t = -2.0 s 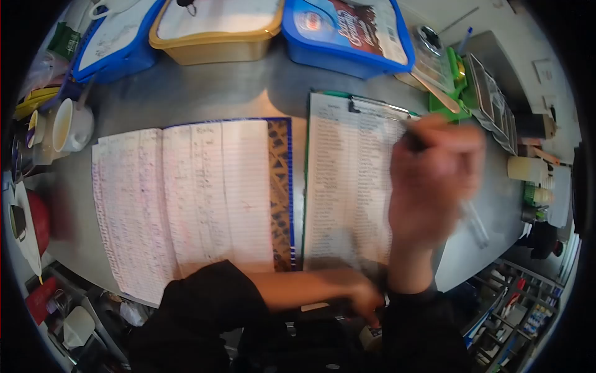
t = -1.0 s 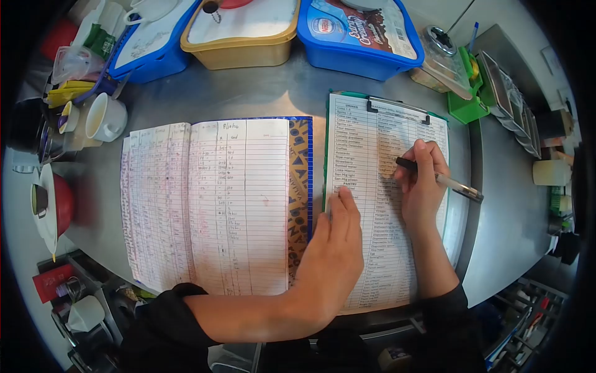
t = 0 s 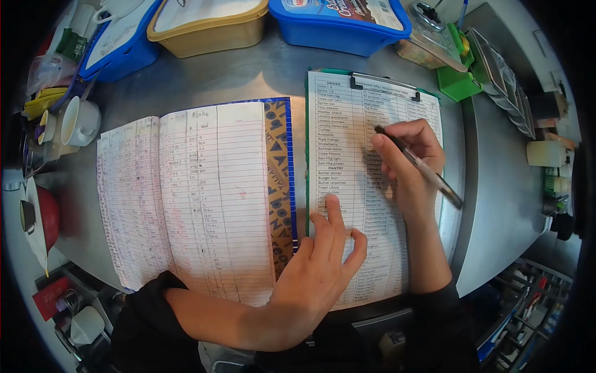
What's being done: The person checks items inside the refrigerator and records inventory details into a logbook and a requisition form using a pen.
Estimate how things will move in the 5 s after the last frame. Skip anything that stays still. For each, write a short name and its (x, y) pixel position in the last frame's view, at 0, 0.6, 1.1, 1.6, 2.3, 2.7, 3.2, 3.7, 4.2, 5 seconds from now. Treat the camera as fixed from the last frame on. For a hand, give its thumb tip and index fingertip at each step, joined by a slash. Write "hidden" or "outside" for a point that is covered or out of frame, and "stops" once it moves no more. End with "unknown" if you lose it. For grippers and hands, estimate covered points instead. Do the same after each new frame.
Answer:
black and clear pen: (416, 163) (400, 199) (412, 206) (419, 181) (415, 192) (417, 193) (422, 187) (429, 179) (245, 106) (235, 135)
left hand: (326, 253)/(349, 230) (327, 253)/(348, 230) (331, 251)/(346, 231) (336, 244)/(353, 227) (342, 256)/(356, 216) (342, 255)/(355, 217) (337, 249)/(349, 221) (337, 248)/(347, 223) (325, 267)/(325, 242) (325, 268)/(323, 242)
right hand: (383, 134)/(394, 142) (358, 176)/(375, 179) (367, 178)/(382, 190) (374, 158)/(388, 173) (371, 164)/(383, 182) (373, 166)/(386, 184) (378, 163)/(390, 181) (390, 148)/(401, 168) (196, 108)/(217, 121) (192, 133)/(210, 143)

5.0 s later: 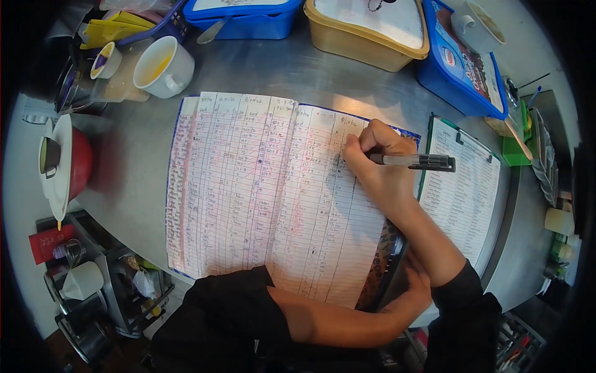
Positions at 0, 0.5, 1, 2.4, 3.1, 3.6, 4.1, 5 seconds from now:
black and clear pen: (398, 160) (412, 144) (407, 145) (407, 146) (507, 184) (483, 243) stops
left hand: (403, 280)/(409, 259) (404, 279)/(414, 258) (405, 274)/(415, 256) (408, 275)/(415, 255) (413, 274)/(428, 251) (415, 269)/(432, 248) (418, 270)/(433, 236) (416, 271)/(434, 237)
right hand: (348, 139)/(367, 156) (362, 125)/(380, 144) (360, 126)/(378, 143) (359, 126)/(378, 144) (511, 162)/(507, 179) (462, 214)/(467, 230) (463, 214)/(467, 232) (457, 214)/(462, 231)

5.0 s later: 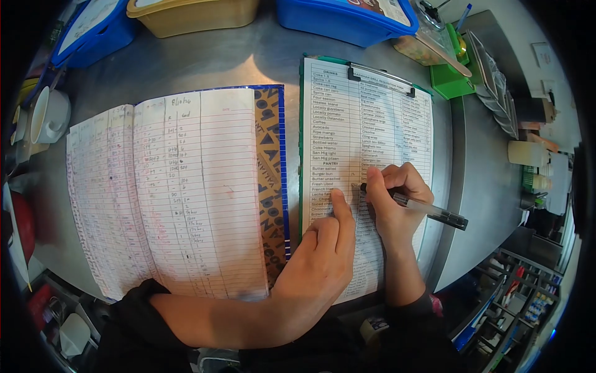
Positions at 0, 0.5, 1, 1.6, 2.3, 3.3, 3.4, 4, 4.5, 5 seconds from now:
black and clear pen: (413, 203) (412, 204) (413, 203) (264, 110) (232, 122) (225, 101) (226, 103) (362, 54) (419, 208) (407, 219)
left hand: (333, 253)/(339, 208) (333, 253)/(339, 207) (329, 252)/(337, 207) (335, 280)/(329, 251) (327, 286)/(335, 254) (344, 278)/(341, 253) (340, 279)/(338, 252) (334, 279)/(330, 252) (331, 274)/(332, 248) (327, 272)/(331, 249)
right hand: (370, 171)/(383, 192) (368, 173)/(381, 191) (372, 171)/(383, 190) (183, 111)/(214, 125) (174, 126)/(194, 139) (176, 103)/(198, 117) (179, 104)/(198, 118) (300, 2)/(322, 34) (378, 177)/(393, 199) (369, 186)/(379, 204)

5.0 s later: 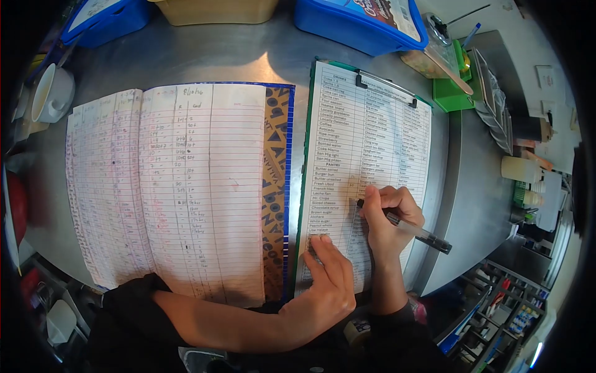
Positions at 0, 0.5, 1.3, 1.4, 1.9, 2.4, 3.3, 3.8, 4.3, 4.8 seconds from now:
black and clear pen: (401, 223) (404, 225) (246, 116) (244, 110) (247, 120) (238, 130) (250, 112) (233, 127) (226, 120) (429, 153)
right hand: (367, 189)/(377, 207) (370, 191)/(380, 209) (185, 117)/(207, 134) (182, 114)/(206, 131) (185, 119)/(208, 133) (180, 120)/(201, 135) (189, 117)/(209, 130) (175, 133)/(199, 145) (175, 122)/(198, 138) (388, 117)/(395, 137)

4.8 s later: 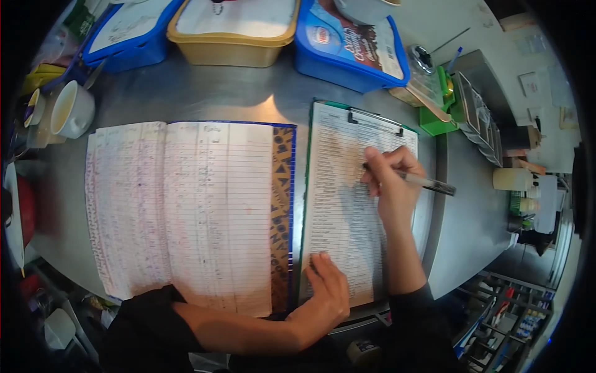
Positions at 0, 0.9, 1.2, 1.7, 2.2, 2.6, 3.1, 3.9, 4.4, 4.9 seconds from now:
black and clear pen: (409, 177) (399, 181) (398, 181) (404, 176) (274, 172) (263, 173) (259, 176) (412, 162) (392, 246) (389, 244)
left hand: (326, 282)/(328, 262) (323, 279)/(328, 261) (322, 279)/(327, 261) (323, 280)/(327, 263) (320, 285)/(323, 263) (318, 292)/(324, 271) (315, 293)/(322, 274) (320, 284)/(326, 262) stops
right hand: (373, 150)/(380, 166) (364, 156)/(371, 172) (364, 157)/(371, 175) (369, 153)/(379, 171) (211, 164)/(232, 175) (215, 161)/(230, 177) (214, 163)/(229, 179) (397, 126)/(393, 144) (360, 224)/(373, 233) (358, 222)/(369, 236)

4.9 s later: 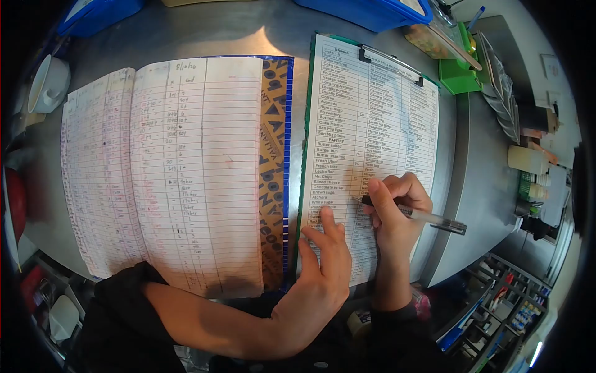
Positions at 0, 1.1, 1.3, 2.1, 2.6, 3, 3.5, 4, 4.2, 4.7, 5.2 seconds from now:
black and clear pen: (412, 213) (407, 206) (417, 204) (413, 209) (425, 159) (233, 129) (228, 147) (291, 69) (423, 145) (430, 216) (425, 217)
left hand: (322, 258)/(329, 230) (339, 255)/(343, 231) (338, 250)/(343, 229) (335, 247)/(341, 230) (327, 266)/(342, 236) (327, 281)/(327, 261) (324, 283)/(324, 262) (324, 271)/(336, 246) (327, 266)/(343, 238) (331, 268)/(344, 238) (345, 316)/(346, 310)
right hand: (372, 181)/(386, 200) (368, 182)/(385, 185) (371, 174)/(386, 186) (375, 173)/(384, 194) (385, 122)/(401, 148) (167, 129)/(189, 141) (170, 136)/(191, 154) (255, 46)/(278, 78) (423, 106)/(420, 137) (418, 173)/(415, 195) (402, 168)/(401, 183)

